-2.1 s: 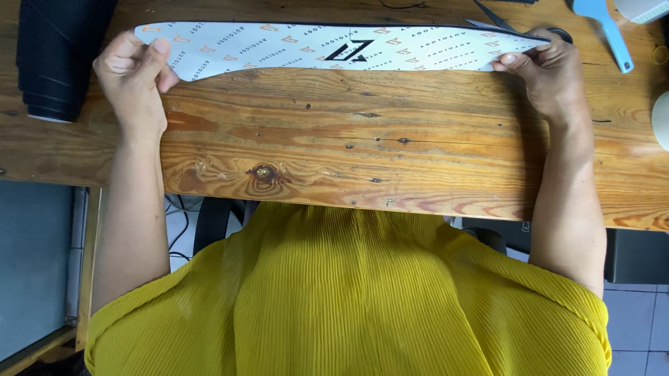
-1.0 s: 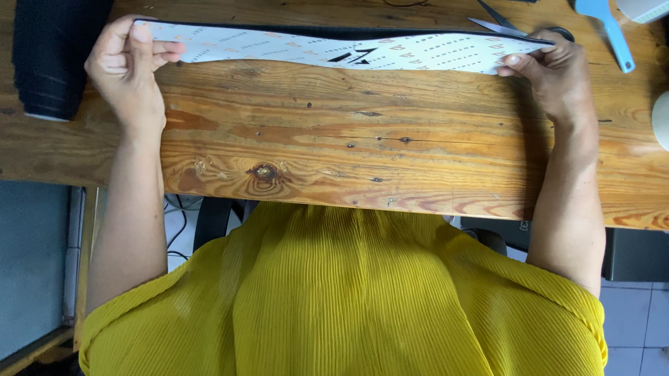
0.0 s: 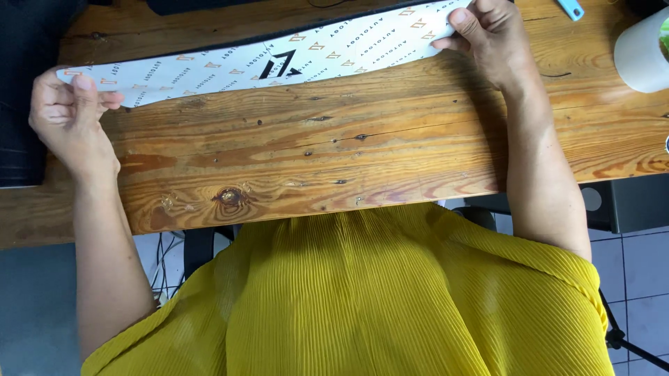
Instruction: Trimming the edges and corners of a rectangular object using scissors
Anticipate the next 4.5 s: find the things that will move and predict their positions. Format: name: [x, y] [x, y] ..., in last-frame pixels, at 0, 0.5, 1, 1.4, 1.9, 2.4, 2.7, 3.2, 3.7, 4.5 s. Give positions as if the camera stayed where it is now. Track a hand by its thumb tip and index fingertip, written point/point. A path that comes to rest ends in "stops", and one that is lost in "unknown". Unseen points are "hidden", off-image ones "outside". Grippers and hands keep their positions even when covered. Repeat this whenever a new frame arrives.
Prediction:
right hand: [453, 14]/[446, 18] [452, 11]/[450, 16] [454, 14]/[458, 22] [449, 24]/[455, 27] [450, 25]/[455, 28] [451, 21]/[459, 27] [451, 20]/[459, 26] [451, 19]/[457, 25] stops

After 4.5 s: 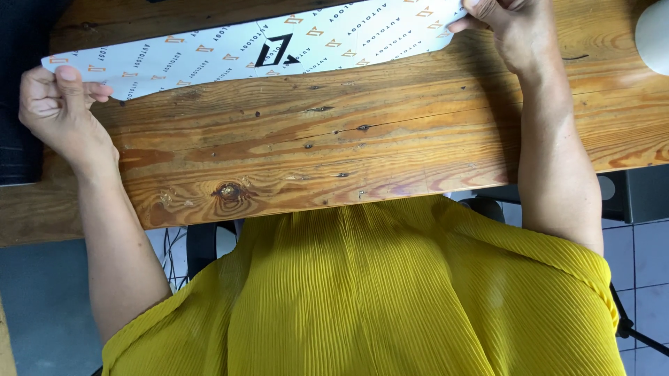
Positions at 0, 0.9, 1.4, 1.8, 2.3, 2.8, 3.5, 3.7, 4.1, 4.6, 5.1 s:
white logo-printed rectangular strip with black backing: [271, 46] [275, 45] [276, 43] [282, 44] [321, 19] [331, 20] [332, 24] [332, 26] [329, 30] [326, 31] [326, 35]
left hand: [63, 64]/[71, 75] [70, 66]/[74, 68] [70, 65]/[78, 73] [81, 68]/[81, 78] [121, 52]/[121, 47] [133, 62]/[121, 63] [134, 60]/[126, 67] [134, 60]/[124, 64] [129, 61]/[128, 69] [120, 59]/[122, 66] [116, 59]/[124, 68]
right hand: outside/[467, 1] [465, 0]/[469, 7] outside/[463, 5] outside/[479, 9] outside outside outside outside outside outside outside

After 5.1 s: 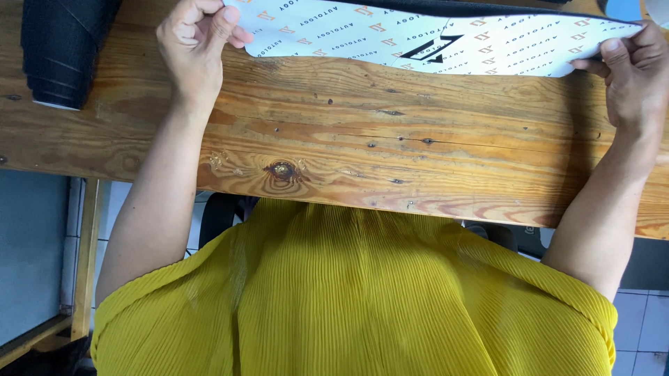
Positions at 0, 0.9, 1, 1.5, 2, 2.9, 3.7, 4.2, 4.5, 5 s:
white logo-printed rectangular strip with black backing: [430, 44] [428, 39] [430, 42] [431, 40] [430, 36] [418, 28] [393, 34] [394, 31] [398, 27] [441, 34]
left hand: [232, 7]/[230, 18] outside [232, 3]/[235, 7] [235, 7]/[239, 27] [251, 26]/outside [227, 1]/outside outside outside outside [259, 26]/[247, 6]
right hand: [608, 35]/[612, 21] [607, 34]/[611, 29] [607, 35]/[614, 27] [609, 34]/[616, 25] [608, 34]/[614, 25] [594, 34]/[596, 41] [573, 64]/[583, 55] [577, 56]/[577, 57] [578, 52]/[574, 52] [612, 32]/[623, 31]

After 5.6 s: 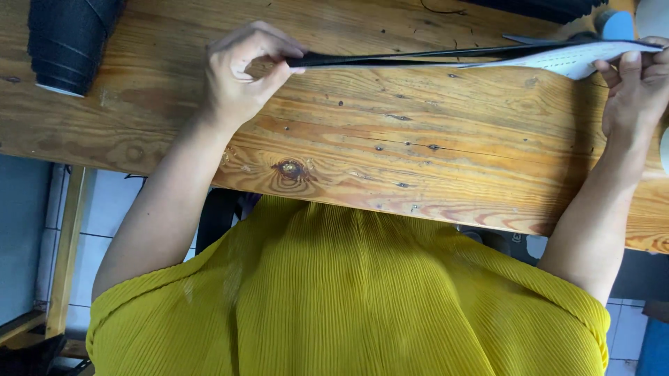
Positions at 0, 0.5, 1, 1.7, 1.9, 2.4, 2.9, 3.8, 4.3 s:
white logo-printed rectangular strip with black backing: [470, 59] [461, 80] [465, 76] [464, 50] [464, 46] [464, 49] [460, 44] [451, 50] [452, 52]
left hand: [300, 56]/[296, 59] [303, 88]/[295, 68] [300, 80]/[309, 76] [291, 41]/[285, 41] [286, 36]/[288, 39] [296, 41]/[282, 49] [282, 24]/[281, 38] [287, 34]/[280, 40] [287, 35]/[285, 43]
right hand: [636, 49]/[644, 44] [632, 47]/[643, 51] [633, 47]/[646, 52] [633, 49]/[638, 44] [633, 50]/[637, 42] [630, 51]/[637, 44] [622, 51]/[623, 52] [612, 61]/[613, 62] [609, 59]/[610, 66]

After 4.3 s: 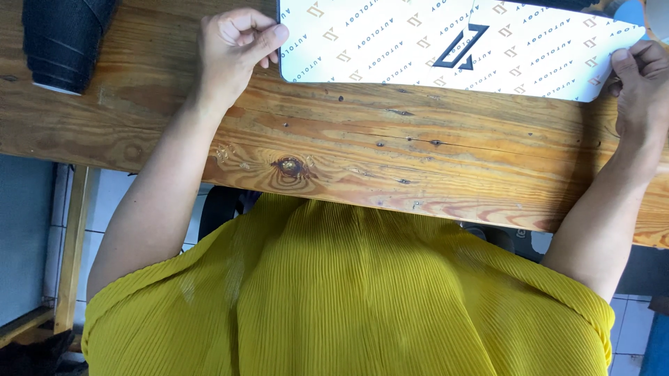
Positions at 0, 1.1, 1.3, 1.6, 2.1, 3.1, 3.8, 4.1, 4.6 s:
white logo-printed rectangular strip with black backing: [456, 46] [455, 41] [452, 39] [450, 37] [422, 33] [393, 24] stops
left hand: [287, 31]/[284, 40] [271, 11]/[261, 24] [267, 6]/[258, 17] [263, 1]/[253, 18] outside outside stops
right hand: [619, 51]/[620, 57] [629, 48]/[633, 36] [627, 45]/[631, 37] [619, 48]/[623, 46] [594, 61]/[599, 54] [559, 72]/[550, 62] [570, 67]/[554, 66] [585, 62]/[565, 67] [590, 59]/[567, 66]

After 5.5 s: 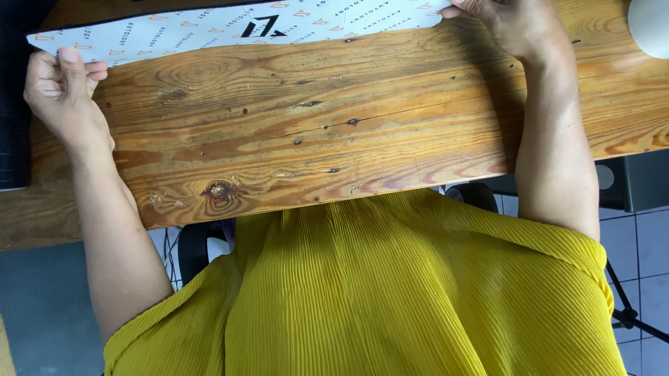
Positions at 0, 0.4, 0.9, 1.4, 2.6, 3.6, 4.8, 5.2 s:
white logo-printed rectangular strip with black backing: [258, 24] [261, 27] [262, 29] [251, 42] [262, 54] [269, 84] [263, 89] [260, 91]
left hand: [65, 47]/[75, 53] [65, 45]/[75, 55] [62, 47]/[76, 55] [54, 49]/[72, 66] [83, 60]/[93, 82] [385, 12]/[365, 10] [393, 28]/[370, 41] [394, 29]/[372, 34]
right hand: outside/[446, 8] [474, 3]/[460, 19] [472, 5]/[480, 20] [445, 15]/[454, 25] [445, 14]/[453, 42] [426, 42]/[430, 44] [417, 46]/[429, 65] [418, 46]/[428, 55]

